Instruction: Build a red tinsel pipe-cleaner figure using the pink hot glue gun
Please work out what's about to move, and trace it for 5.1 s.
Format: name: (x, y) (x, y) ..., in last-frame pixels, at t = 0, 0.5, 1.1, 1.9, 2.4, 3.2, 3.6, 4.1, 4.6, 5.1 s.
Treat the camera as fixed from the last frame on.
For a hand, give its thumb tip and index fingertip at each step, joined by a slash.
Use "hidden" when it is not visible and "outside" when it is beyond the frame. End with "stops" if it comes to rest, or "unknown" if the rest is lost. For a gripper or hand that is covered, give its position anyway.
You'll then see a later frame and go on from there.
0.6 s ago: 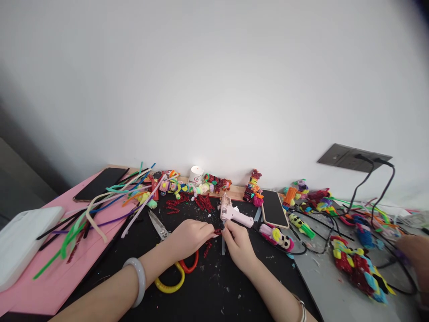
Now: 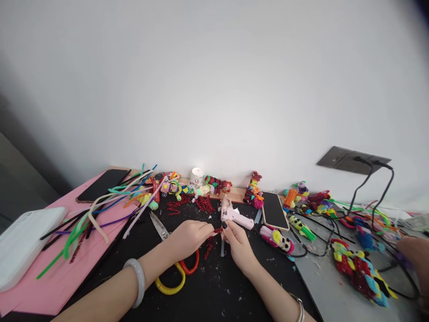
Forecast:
red tinsel pipe-cleaner piece: (218, 231) (217, 230) (218, 226) (220, 221) (217, 222) (218, 220) (217, 217) (201, 203) (200, 206) (205, 208)
left hand: (214, 233)/(209, 237) (214, 231)/(213, 234) (216, 223)/(215, 234) (216, 217)/(216, 226) (215, 220)/(213, 230) (214, 218)/(214, 227) (211, 214)/(212, 223) (201, 202)/(203, 207) (200, 203)/(201, 210) (202, 205)/(204, 213)
right hand: (224, 224)/(224, 238) (222, 225)/(227, 239) (225, 223)/(223, 237) (229, 218)/(226, 230) (223, 223)/(225, 235) (226, 221)/(225, 234) (229, 222)/(224, 221) (240, 224)/(237, 208) (229, 223)/(227, 221) (227, 226)/(226, 229)

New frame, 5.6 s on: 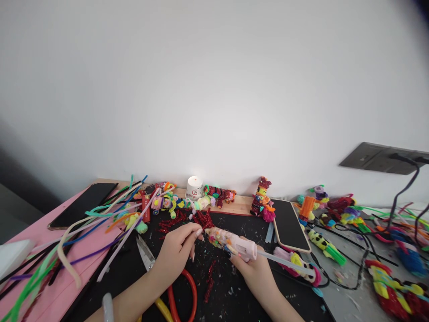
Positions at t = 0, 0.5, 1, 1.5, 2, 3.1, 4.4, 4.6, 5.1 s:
red tinsel pipe-cleaner piece: (204, 231) (203, 229) (202, 227) (202, 227) (202, 227) (217, 243) (219, 245) stops
left hand: (199, 230)/(202, 239) (198, 228)/(201, 235) (196, 227)/(200, 233) (196, 226)/(200, 232) (195, 227)/(199, 232) (209, 242)/(213, 252) (212, 243)/(214, 253) stops
right hand: (233, 253)/(231, 256) (233, 251)/(229, 251) (233, 250)/(230, 249) (233, 248)/(230, 246) (233, 248)/(230, 244) (232, 252)/(227, 250) (227, 247)/(222, 249) (225, 248)/(221, 247) (225, 251)/(220, 247)

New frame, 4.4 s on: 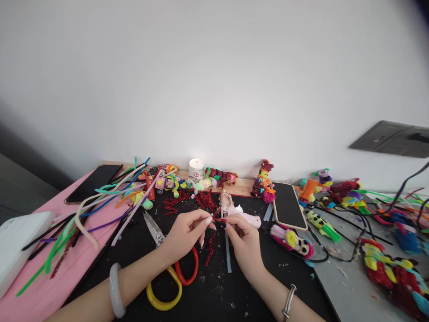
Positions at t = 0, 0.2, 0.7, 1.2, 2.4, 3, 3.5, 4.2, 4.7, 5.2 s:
red tinsel pipe-cleaner piece: (219, 220) (218, 221) (219, 221) (219, 223) (215, 232) (216, 233) (216, 235) (215, 231) stops
left hand: (211, 219)/(213, 227) (212, 220)/(214, 228) (212, 220)/(213, 229) (213, 222)/(214, 230) (212, 222)/(208, 238) (213, 226)/(207, 238) (215, 229)/(211, 242) (213, 224)/(209, 236) stops
right hand: (226, 222)/(221, 224) (224, 223)/(220, 222) (224, 226)/(219, 222) (224, 224)/(222, 227) (221, 231)/(223, 235) (221, 232)/(223, 239) (219, 233)/(222, 243) (221, 231)/(220, 234) (220, 233)/(219, 234) (218, 233)/(219, 238)

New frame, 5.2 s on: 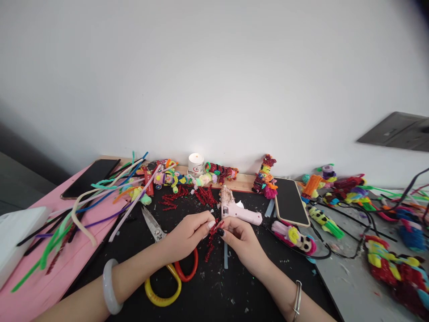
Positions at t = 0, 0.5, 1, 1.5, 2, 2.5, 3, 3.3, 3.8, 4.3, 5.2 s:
left hand: (214, 222)/(208, 234) (214, 223)/(208, 235) (214, 224)/(210, 237) (215, 226)/(211, 238) (214, 229)/(211, 240) (215, 228)/(210, 240) (215, 228)/(211, 240) (214, 229)/(212, 241) (215, 231)/(214, 242) (215, 233)/(215, 234) (211, 233)/(213, 234)
right hand: (218, 230)/(219, 234) (219, 230)/(221, 235) (219, 231)/(223, 236) (218, 232)/(224, 238) (218, 233)/(224, 238) (218, 233)/(224, 238) (218, 232)/(223, 238) (220, 229)/(222, 238) (223, 225)/(223, 242) (225, 224)/(223, 240) (224, 223)/(223, 238)

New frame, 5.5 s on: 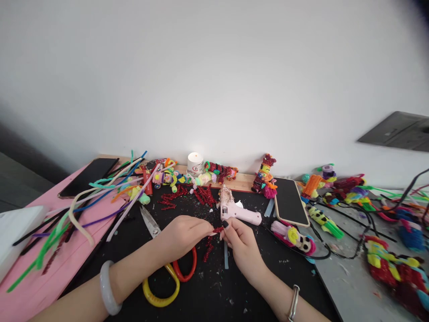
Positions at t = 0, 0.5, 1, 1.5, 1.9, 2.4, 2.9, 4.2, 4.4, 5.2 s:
red tinsel pipe-cleaner piece: (218, 230) (218, 228) (217, 228) (218, 229) (217, 229) (217, 229) (217, 228) (212, 223) (211, 230) (181, 189)
left hand: (210, 233)/(211, 236) (210, 232)/(211, 234) (210, 230)/(211, 233) (210, 230)/(211, 233) (210, 232)/(212, 233) (209, 231)/(213, 234) (210, 230)/(213, 233) (207, 226)/(205, 228) (208, 233)/(206, 237) (180, 193)/(179, 185)
right hand: (224, 221)/(223, 239) (225, 221)/(223, 236) (230, 217)/(225, 233) (224, 219)/(226, 234) (222, 224)/(222, 235) (222, 221)/(221, 237) (221, 221)/(221, 237) (236, 212)/(230, 229) (235, 213)/(229, 230) (230, 218)/(236, 241)

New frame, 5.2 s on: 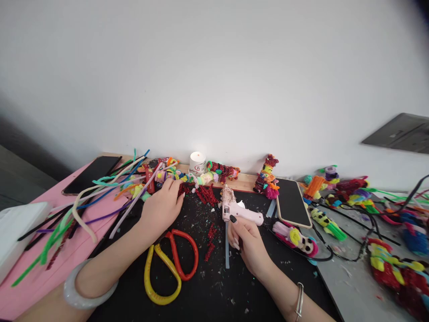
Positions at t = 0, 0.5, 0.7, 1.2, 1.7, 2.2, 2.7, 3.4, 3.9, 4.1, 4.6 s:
red tinsel pipe-cleaner piece: hidden hidden hidden hidden hidden (177, 201) (213, 229) (222, 224) (218, 225) (212, 210) (201, 197)
left hand: (182, 192)/(181, 184) (178, 187)/(179, 188) (180, 185)/(182, 186) (190, 191)/(188, 197) (178, 182)/(175, 188) (176, 181)/(175, 186) (206, 228)/(204, 233) (209, 226)/(207, 226) (210, 222)/(214, 230) (204, 211)/(205, 222) (197, 199)/(199, 208)
right hand: (233, 218)/(238, 241) (232, 218)/(237, 242) (232, 218)/(236, 241) (229, 220)/(225, 235) (228, 220)/(225, 236) (228, 220)/(225, 237) (216, 237)/(219, 242) (223, 230)/(221, 241) (228, 231)/(224, 242) (239, 223)/(234, 222) (244, 218)/(241, 201)

